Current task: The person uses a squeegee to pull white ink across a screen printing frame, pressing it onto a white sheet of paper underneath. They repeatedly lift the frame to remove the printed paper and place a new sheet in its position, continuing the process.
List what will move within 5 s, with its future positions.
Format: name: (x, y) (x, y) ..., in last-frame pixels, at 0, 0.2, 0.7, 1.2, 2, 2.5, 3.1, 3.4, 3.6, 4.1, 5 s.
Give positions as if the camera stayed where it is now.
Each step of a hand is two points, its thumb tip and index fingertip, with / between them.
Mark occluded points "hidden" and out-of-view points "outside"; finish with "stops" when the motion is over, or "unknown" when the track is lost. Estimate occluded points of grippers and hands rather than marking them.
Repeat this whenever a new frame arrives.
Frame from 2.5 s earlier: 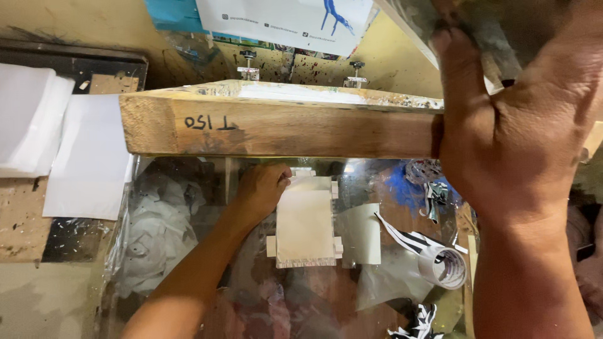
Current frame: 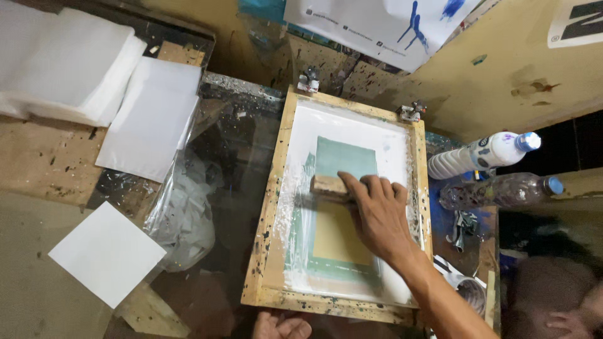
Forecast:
wooden screen printing frame: (344, 205) (341, 201) (339, 198) (340, 197) (402, 129) (429, 106) (445, 126) (441, 159) (403, 187) (347, 204) (345, 210)
wooden-handled squeegee: (351, 191) (344, 252) (337, 245) (347, 165) (563, 81) (595, 68) outside (596, 105) (496, 218) (358, 274) (385, 145)
white printed sheet: hidden hidden hidden hidden (340, 226) (336, 224) (360, 228) (233, 239) (139, 255) stops
left hand: (306, 325)/(285, 307) (301, 316)/(286, 302) (296, 310)/(287, 301) (297, 312)/(287, 299) (334, 189)/(334, 173) (318, 186)/(317, 185) (322, 202)/(326, 199) (169, 207)/(174, 201) (107, 257)/(60, 234) (273, 315)/(285, 308) (271, 309)/(295, 312)
right hand: (353, 210)/(344, 180) (355, 269)/(338, 236) (350, 264)/(335, 233) (348, 188)/(343, 154) (570, 107)/(578, 111) (595, 50)/(584, 62) (581, 93)/outside (561, 144)/outside (480, 233)/(589, 219) (368, 298)/(356, 257) (372, 169)/(384, 129)

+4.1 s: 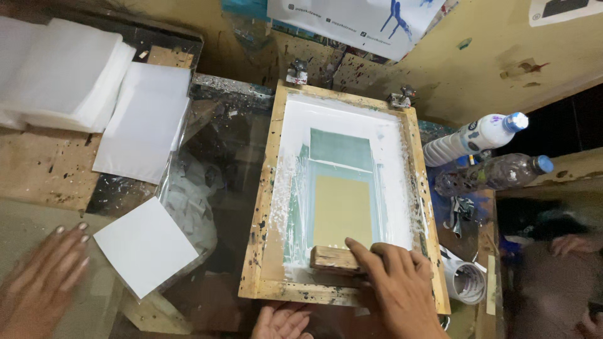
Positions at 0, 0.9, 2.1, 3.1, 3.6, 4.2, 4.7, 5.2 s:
wooden screen printing frame: (345, 198) (345, 204) (340, 194) (339, 191) (368, 165) (396, 106) (414, 108) (420, 116)
wooden-handled squeegee: (356, 263) (377, 135) (340, 255) (341, 157) (501, 154) (566, 45) (591, 40) (589, 52)
left hand: (277, 309)/(289, 302) (276, 304)/(299, 306) (298, 307)/(294, 304) (298, 310)/(293, 309) (333, 287)/(326, 261) (312, 181)/(317, 174) (321, 178)/(324, 177) (325, 195)/(326, 197)
right hand: (367, 286)/(353, 247) (366, 160)/(375, 119) (343, 282)/(332, 240) (348, 180)/(337, 145) (498, 187)/(489, 163) (568, 108)/(557, 61) (580, 38)/outside (568, 63)/outside

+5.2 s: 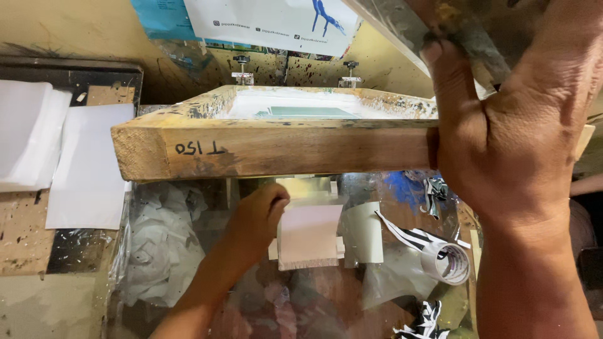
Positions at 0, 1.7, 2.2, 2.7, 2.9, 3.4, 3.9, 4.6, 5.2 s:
wooden screen printing frame: (325, 127) (314, 203) (317, 204) (319, 206) (311, 202) (307, 197) (304, 194) (303, 192) (306, 197)
wooden-handled squeegee: (462, 38) (300, 166) (303, 106) (300, 162) (310, 236) (309, 256) (316, 249) (306, 232) (293, 167)
white printed sheet: (309, 233) (121, 280) hidden hidden hidden hidden hidden hidden hidden
left hand: (283, 209)/(285, 210) (260, 323)/(277, 312) unknown
right hand: (449, 51)/(529, 8) (314, 181)/(293, 155) (307, 130)/(294, 94) (312, 177)/(292, 152) (325, 250)/(302, 225) (323, 278)/(301, 248) (321, 272)/(312, 233) (311, 249)/(299, 221) (304, 186)/(285, 155)

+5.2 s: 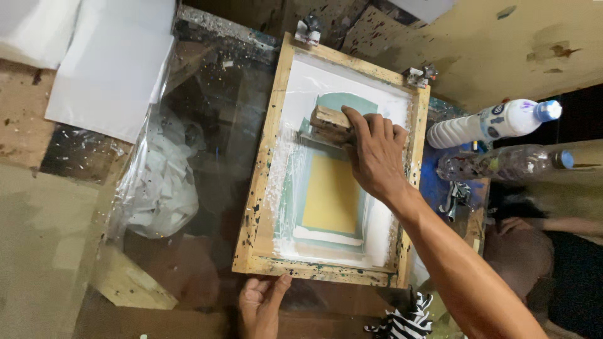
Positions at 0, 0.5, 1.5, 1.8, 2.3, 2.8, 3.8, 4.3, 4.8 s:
wooden screen printing frame: (336, 165) (389, 164) (505, 79) (500, 86) (506, 92) (482, 140) (338, 171) (340, 174) (341, 178)
wooden-handled squeegee: (349, 129) (485, 236) outside outside outside outside (364, 126) (378, 64) (360, 133)
white printed sheet: hidden hidden (334, 192) (334, 192) (338, 205) (100, 193) stops
left hand: (286, 283)/(281, 281) (342, 319)/(314, 269) (325, 150)/(325, 148) (327, 149)/(329, 147) (313, 167)/(313, 164) (33, 187)/outside (265, 278)/(270, 277) unknown
right hand: (353, 153)/(347, 114) (477, 249)/(569, 240) outside outside outside outside (371, 146)/(360, 112) (370, 94)/(375, 51) (365, 159)/(354, 123)

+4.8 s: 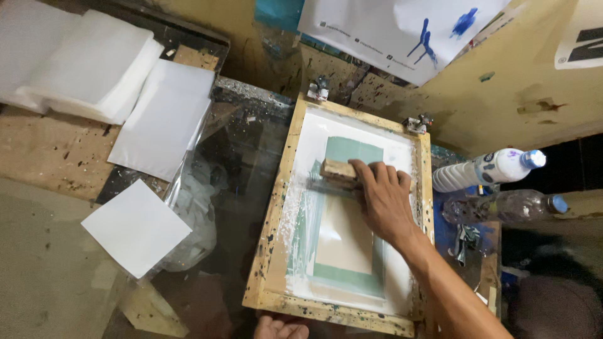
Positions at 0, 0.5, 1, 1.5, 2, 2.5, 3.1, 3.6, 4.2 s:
wooden screen printing frame: (347, 218) (343, 209) (344, 205) (343, 206) (341, 202) (343, 203) (357, 207) (418, 157) (449, 145)
wooden-handled squeegee: (359, 177) (344, 267) (346, 234) (354, 183) (337, 259) (349, 183) (416, 263) (581, 111) outside
left hand: (297, 329)/(283, 311) (293, 316)/(287, 309) (294, 318)/(292, 309) (294, 316)/(291, 310) (294, 317)/(289, 309) (296, 320)/(291, 311) outside/(276, 316) (322, 193)/(326, 183) (325, 187)/(323, 191)
right hand: (365, 200)/(353, 168) (354, 292)/(341, 253) (355, 255)/(343, 223) (354, 203)/(352, 172) (346, 281)/(334, 248) (348, 203)/(347, 173) (405, 286)/(444, 253) (590, 131)/outside (587, 110)/outside

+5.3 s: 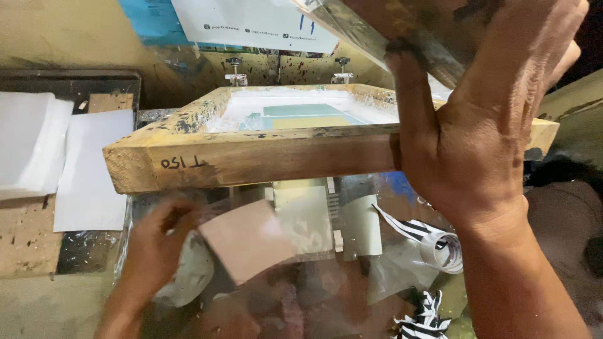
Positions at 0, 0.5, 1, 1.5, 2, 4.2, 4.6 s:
wooden screen printing frame: (316, 132) (293, 165) (290, 191) (285, 184) (280, 183) (315, 200) (304, 198)
wooden-handled squeegee: (415, 42) (383, 95) (369, 215) (389, 146) (391, 143) (300, 176) (316, 245)
white printed sheet: (248, 241) (116, 290) stops
left hand: (197, 222)/(198, 219) (60, 297)/(21, 275) (295, 315)/(280, 292) (289, 292)/(283, 275) (295, 289)/(290, 269) (262, 321)/(279, 307) (286, 318)/(276, 304)
right hand: (399, 60)/outside (381, 150)/(473, 70) (376, 232)/(428, 209) (382, 182)/(457, 130) (381, 182)/(462, 127) (310, 196)/(290, 170) (332, 281)/(307, 234)

